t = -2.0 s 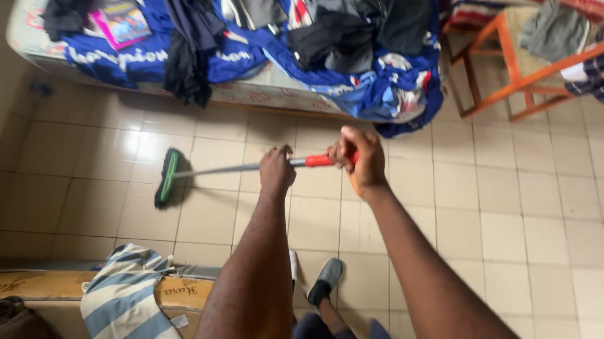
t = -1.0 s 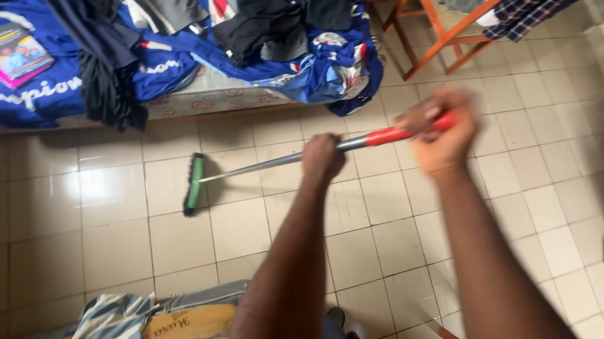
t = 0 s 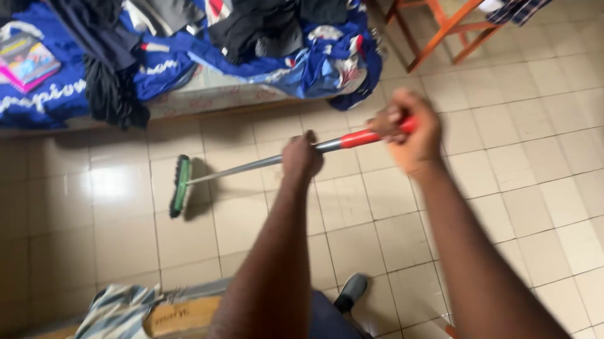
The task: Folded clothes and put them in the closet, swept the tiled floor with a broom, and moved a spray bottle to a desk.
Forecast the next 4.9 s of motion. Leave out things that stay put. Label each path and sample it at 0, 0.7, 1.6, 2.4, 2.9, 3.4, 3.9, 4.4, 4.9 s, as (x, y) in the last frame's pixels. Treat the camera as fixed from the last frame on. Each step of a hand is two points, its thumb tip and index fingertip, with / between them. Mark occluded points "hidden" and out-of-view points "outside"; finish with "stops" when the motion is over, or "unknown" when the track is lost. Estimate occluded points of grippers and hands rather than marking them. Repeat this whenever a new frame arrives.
broom with green head and red grip: (266, 162) (478, 180) (526, 193) (367, 144) (509, 120) (412, 126) (590, 142) (493, 159) (602, 142)
left hand: (316, 152)/(316, 144) (542, 171)/(548, 162) (559, 180)/(572, 169) (386, 149)/(390, 142) (572, 129)/(581, 124) (433, 140)/(437, 138) outside (481, 155)/(476, 144) outside
right hand: (406, 90)/(402, 117) outside outside (497, 114)/(502, 134) outside (568, 99)/(573, 120) outside outside outside

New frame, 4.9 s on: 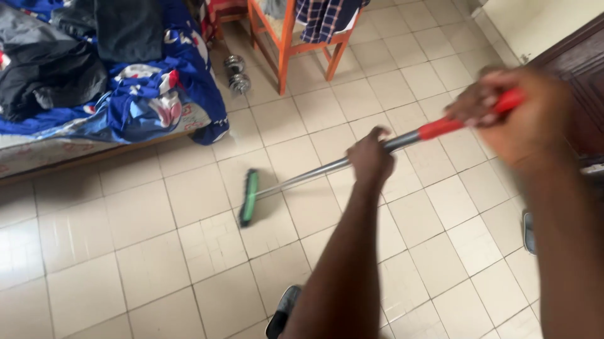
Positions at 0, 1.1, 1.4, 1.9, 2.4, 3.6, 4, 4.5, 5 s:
broom with green head and red grip: (330, 167) (200, 180) (81, 185) outside (81, 265) (234, 256) (332, 175) (217, 190) (377, 139)
left hand: (381, 147)/(388, 133) (266, 151)/(271, 138) (171, 152)/(176, 142) (9, 247)/outside (167, 212)/(168, 199) (272, 210)/(282, 195) (378, 132)/(388, 117) (279, 157)/(250, 145) (406, 128)/(409, 113)
right hand: (495, 75)/(500, 101) (319, 79)/(332, 109) (119, 60)/(146, 92) outside (121, 164)/(142, 182) (321, 151)/(335, 165) outside/(547, 19) (337, 110)/(345, 140) (518, 57)/(528, 78)

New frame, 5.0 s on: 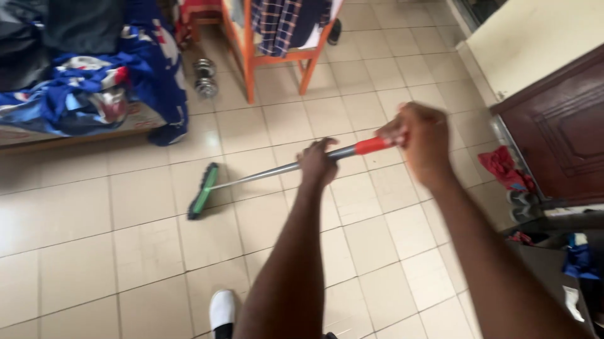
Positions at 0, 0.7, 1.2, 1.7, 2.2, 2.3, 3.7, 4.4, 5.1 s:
broom with green head and red grip: (286, 169) (298, 192) (372, 142) (319, 165) (475, 139) (465, 142) (245, 296) outside outside
left hand: (330, 159)/(336, 144) (323, 183)/(328, 178) (415, 130)/(419, 124) (343, 158)/(346, 158) (484, 129)/(488, 124) (467, 125)/(471, 121) (268, 235)/(268, 233) outside (253, 251)/(255, 254)
right hand: (402, 107)/(406, 130) (398, 143)/(404, 160) (545, 42)/(548, 70) (429, 105)/(434, 128) outside outside (345, 200)/(354, 222) outside (301, 215)/(333, 247)

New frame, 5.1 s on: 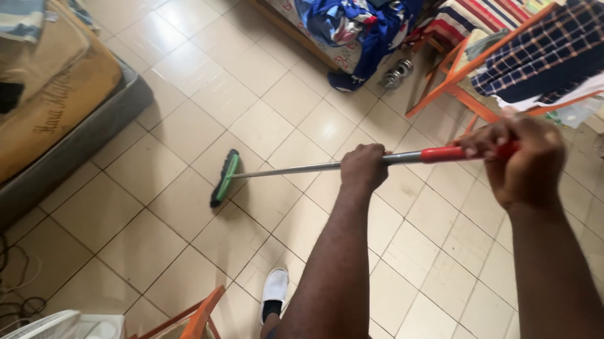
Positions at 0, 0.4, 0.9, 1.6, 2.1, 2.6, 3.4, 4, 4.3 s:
broom with green head and red grip: (319, 168) (206, 218) (345, 182) (344, 189) (561, 273) (481, 278) outside outside outside
left hand: (381, 156)/(378, 160) (260, 193)/(256, 195) (398, 171)/(401, 167) (367, 199)/(371, 191) (581, 279)/(591, 275) (477, 272)/(481, 268) outside outside outside
right hand: (509, 111)/(507, 142) (317, 156)/(316, 182) (529, 130)/(521, 152) (473, 199)/(470, 221) outside outside outside outside outside

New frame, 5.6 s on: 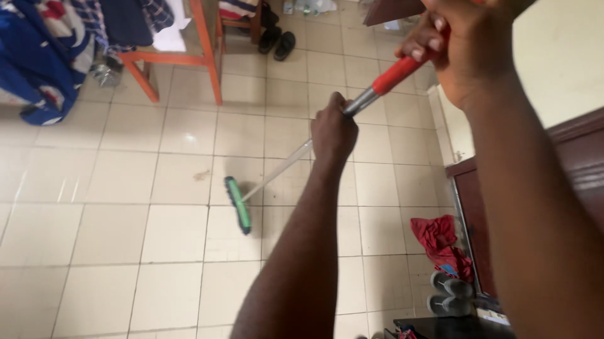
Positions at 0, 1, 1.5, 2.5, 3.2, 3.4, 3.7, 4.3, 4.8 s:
broom with green head and red grip: (304, 151) (325, 136) (268, 173) (291, 160) (346, 154) (344, 160) (299, 176) (406, 154) (346, 203)
left hand: (347, 103)/(346, 108) (361, 105)/(359, 110) (286, 166)/(279, 155) (316, 146)/(318, 146) (392, 146)/(390, 148) (385, 149)/(384, 152) (338, 159)/(334, 167) (424, 129)/(423, 134) (341, 175)/(343, 175)
right hand: (426, 3)/(445, 26) (444, 16)/(457, 41) (343, 128)/(341, 146) (398, 103)/(393, 124) (485, 89)/(480, 111) (486, 77)/(486, 100) (410, 106)/(416, 128) (535, 70)/(548, 90) (424, 120)/(429, 136)

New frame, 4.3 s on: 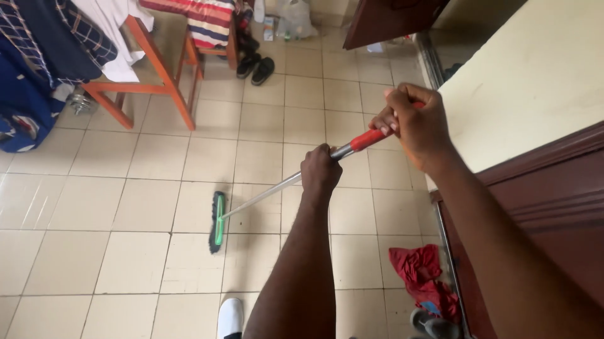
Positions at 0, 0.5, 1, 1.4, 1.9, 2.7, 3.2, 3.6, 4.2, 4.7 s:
broom with green head and red grip: (291, 180) (227, 233) (269, 158) (215, 153) (225, 194) (411, 167) (475, 168) (504, 142) (580, 94) (566, 79)
left hand: (333, 151)/(332, 156) (252, 199)/(255, 200) (289, 117)/(290, 126) (237, 105)/(239, 109) (251, 171)/(252, 174) (423, 134)/(423, 137) (501, 142)/(498, 144) (534, 126)/(530, 129) (518, 99)/(505, 79) (428, 91)/(409, 79)
right hand: (388, 90)/(401, 112) (289, 145)/(297, 162) (308, 34)/(327, 46) outside/(243, 3) (276, 117)/(286, 130) (579, 72)/(574, 85) outside outside outside outside

